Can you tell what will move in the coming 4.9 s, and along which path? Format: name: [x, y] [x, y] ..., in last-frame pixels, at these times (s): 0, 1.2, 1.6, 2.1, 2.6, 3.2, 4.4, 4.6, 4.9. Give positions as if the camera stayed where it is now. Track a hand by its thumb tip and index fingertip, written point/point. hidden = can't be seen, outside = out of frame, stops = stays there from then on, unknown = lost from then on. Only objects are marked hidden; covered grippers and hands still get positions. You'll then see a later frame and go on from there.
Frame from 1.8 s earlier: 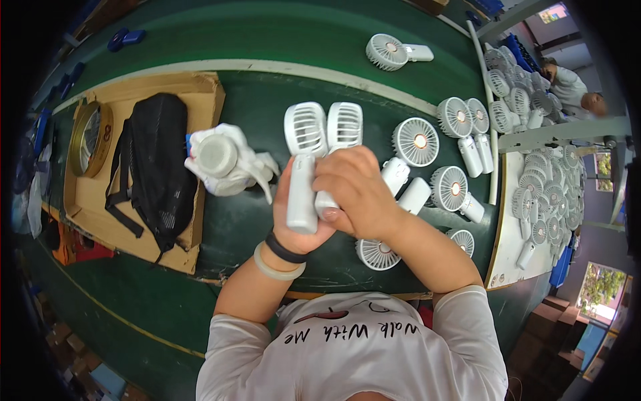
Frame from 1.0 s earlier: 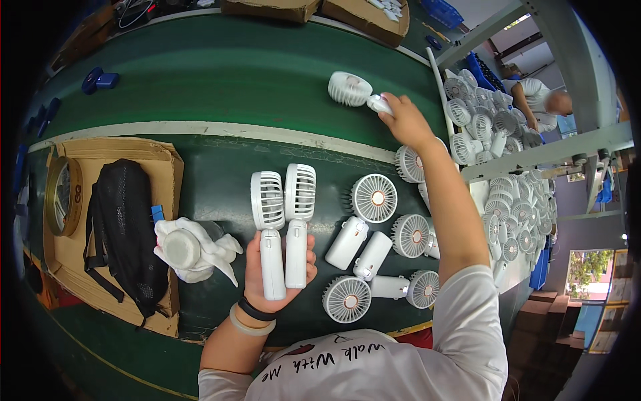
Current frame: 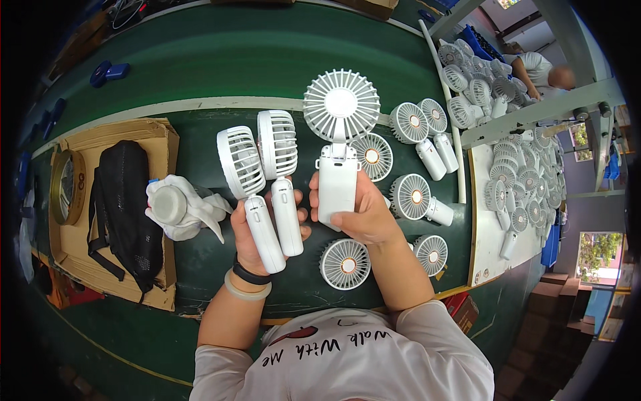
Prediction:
pair of white handheld fans: [263, 183] [348, 210] [504, 231] [531, 242] [527, 235] [543, 236] hidden hidden hidden
white handheld fan: [340, 138] [297, 156] [442, 183] [404, 212] [414, 216] [400, 215] [118, 252] [115, 254] [109, 243]
clear bottle wrapped with white cloth: [182, 207] [182, 207] [182, 207] [182, 207] [182, 207] [182, 207] [206, 218] [198, 230] [225, 225]
left hand: [235, 199]/[287, 180] [339, 258]/[329, 209] [406, 240]/[410, 208] [376, 266]/[371, 227] [407, 249]/[400, 233] [347, 237]/[378, 221] [164, 280]/[134, 236] [167, 275]/[135, 239] [130, 283]/[129, 221]
right hand: [333, 215]/[328, 166] [328, 282]/[353, 206] [468, 242]/[462, 213] [532, 238]/[528, 236] [530, 246]/[524, 247] [505, 229]/[505, 218] [229, 215]/[200, 196] [221, 230]/[189, 211] [240, 235]/[220, 196]

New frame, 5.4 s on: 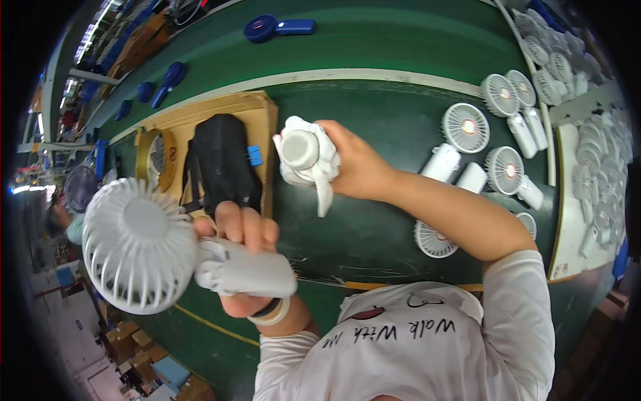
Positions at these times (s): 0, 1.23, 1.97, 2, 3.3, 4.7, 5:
white handheld fan: [180, 256] [364, 131] [369, 141] [365, 143] [354, 141] [342, 167] [346, 171]
white handheld fan: [457, 141] [431, 93] [453, 98] [450, 102] [408, 126] [374, 152] [378, 155]
white handheld fan: [447, 221] [447, 221] [447, 221] [447, 221] [447, 221] [437, 138] [437, 141]
clear bottle wrapped with white cloth: [309, 157] [272, 157] stops
left hand: [227, 317]/[202, 222] [386, 163]/[377, 135] [376, 167]/[369, 146] [373, 166]/[364, 148] [336, 152]/[374, 150] [336, 178]/[382, 159] [337, 183]/[386, 163]
right hand: [312, 185]/[310, 129] [458, 126]/[433, 118] [468, 134]/[434, 116] [466, 145]/[435, 117] [446, 164]/[436, 132] [440, 174]/[428, 147] [436, 176]/[433, 147]

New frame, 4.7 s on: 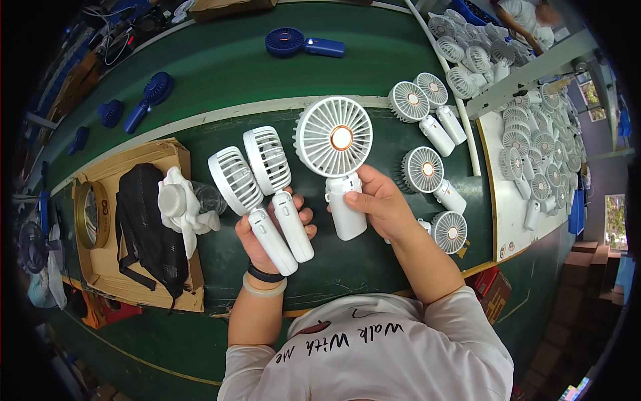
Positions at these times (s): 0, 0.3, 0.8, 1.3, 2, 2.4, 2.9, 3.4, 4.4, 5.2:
white handheld fan: [249, 206] [253, 209] [258, 204] [262, 204] [256, 205] [255, 207] [250, 209] [253, 214] [278, 239] [284, 269]
white handheld fan: [276, 186] [280, 189] [282, 185] [282, 183] [277, 186] [278, 186] [274, 188] [277, 186] [303, 191] [312, 225]
white handheld fan: [338, 160] [339, 163] [346, 126] outside hidden hidden hidden hidden hidden hidden
blue handheld fan: [299, 44] [299, 44] [299, 44] [299, 44] [333, 64] [335, 118] [323, 142] [328, 151] [272, 146] [353, 193]
left hand: [245, 217]/[288, 190] [246, 222]/[292, 193] [255, 213]/[292, 195] [255, 215]/[294, 195] [253, 214]/[289, 195] [251, 217]/[290, 193] [243, 223]/[286, 192] [255, 233]/[286, 173] [299, 271]/[288, 187] [279, 298]/[319, 188]
right hand: [346, 195]/[334, 170] [344, 197]/[338, 168] [349, 162]/[340, 140] [340, 24]/[359, 3] [381, 85]/[334, 82] [365, 153]/[325, 136] [330, 178]/[325, 149] [329, 181]/[330, 161] [324, 276]/[334, 203] [372, 268]/[389, 248]

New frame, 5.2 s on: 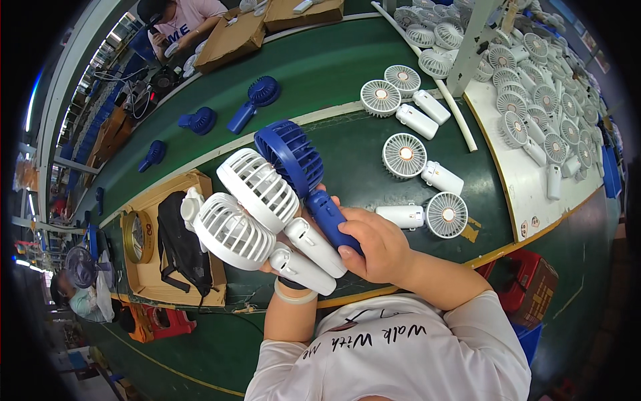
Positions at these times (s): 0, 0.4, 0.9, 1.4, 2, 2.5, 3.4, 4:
white handheld fan: [257, 246] [262, 255] [264, 292] [259, 292] [252, 280] [237, 288] [429, 167] [510, 188]
white handheld fan: [277, 211] [280, 215] [278, 244] [271, 245] [266, 238] [245, 248] [404, 147] [436, 162]
blue handheld fan: [303, 180] [303, 182] [295, 195] [288, 197] [280, 197] [255, 206] [392, 178] [490, 193]
left hand: [252, 268]/[286, 184] [269, 277]/[293, 191] [280, 244]/[310, 193] [279, 240]/[313, 195] [270, 236]/[305, 196] [253, 236]/[285, 198] [410, 243]/[385, 176] [403, 144]/[426, 115]
right hand: [339, 246]/[344, 223] [353, 235]/[352, 217] [355, 239]/[328, 202] [351, 249]/[318, 207] [333, 250]/[305, 210] [313, 253]/[282, 215] [428, 199]/[406, 179] [496, 237]/[483, 196]

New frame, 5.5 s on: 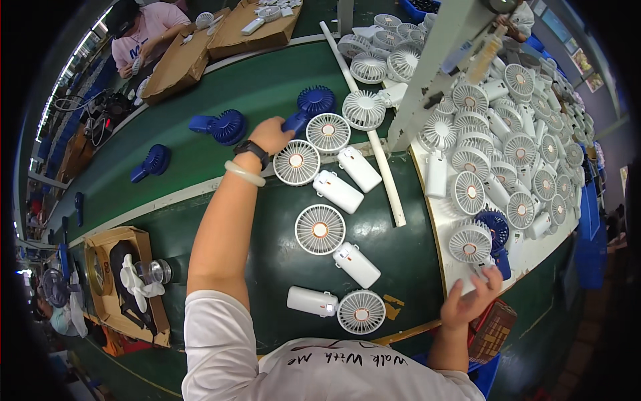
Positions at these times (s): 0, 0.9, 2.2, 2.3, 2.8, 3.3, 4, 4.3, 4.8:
white handheld fan: [333, 243] [338, 240] [349, 235] stops
white handheld fan: [344, 308] [344, 308] [327, 303] [330, 303] [322, 300] [237, 284] stops
white handheld fan: hidden hidden [144, 155] [144, 155] [144, 155] [144, 155] [177, 126] [175, 114] [115, 198]
blue handheld fan: [309, 108] [221, 210] [192, 237] [199, 237] [191, 232] [184, 208] stops
left hand: [290, 133]/[282, 123] [236, 251]/[254, 225] [208, 278]/[215, 240] [195, 272]/[216, 244] [212, 256]/[214, 227] [207, 225]/[206, 204] stops
right hand: [460, 282]/[472, 275] [356, 264]/[346, 255] [310, 303]/[297, 295] [319, 302]/[310, 294] [317, 321]/[301, 303] [247, 155]/[238, 151] [204, 124]/[189, 105] [202, 119]/[202, 98] [198, 178]/[189, 182]

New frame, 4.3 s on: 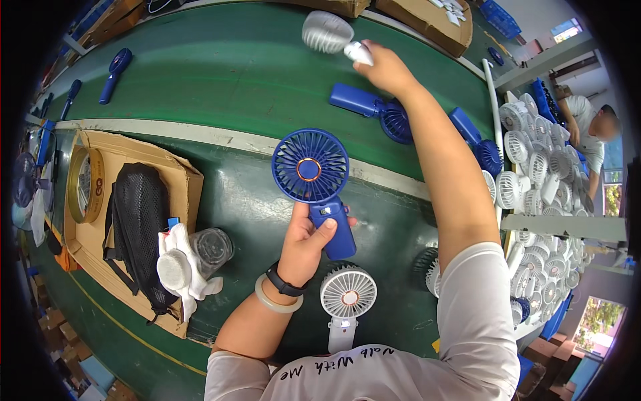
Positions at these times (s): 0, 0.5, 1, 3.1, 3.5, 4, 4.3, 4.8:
white handheld fan: [430, 274] [430, 274] [430, 274] [442, 271] [434, 252] [435, 252] [440, 234] hidden
white handheld fan: [335, 38] [420, 212] [418, 251] [350, 187] [339, 186] [415, 278] [458, 299] [565, 332]
blue handheld fan: [317, 187] [333, 187] [318, 182] [310, 197] [299, 201] [350, 288] [417, 318] [552, 318]
left hand: [335, 222]/[327, 188] [346, 222]/[338, 191] [350, 232]/[330, 195] [317, 250]/[336, 195] [310, 256]/[333, 188] [368, 352]/[397, 266] [393, 345]/[409, 304] [329, 326]/[324, 299]
right hand: [351, 66]/[359, 41] [439, 200]/[387, 175] [397, 235]/[394, 195] [461, 307]/[435, 289] [429, 289]/[434, 260] [430, 288]/[442, 256] [388, 355]/[416, 296] [551, 322]/[548, 304]

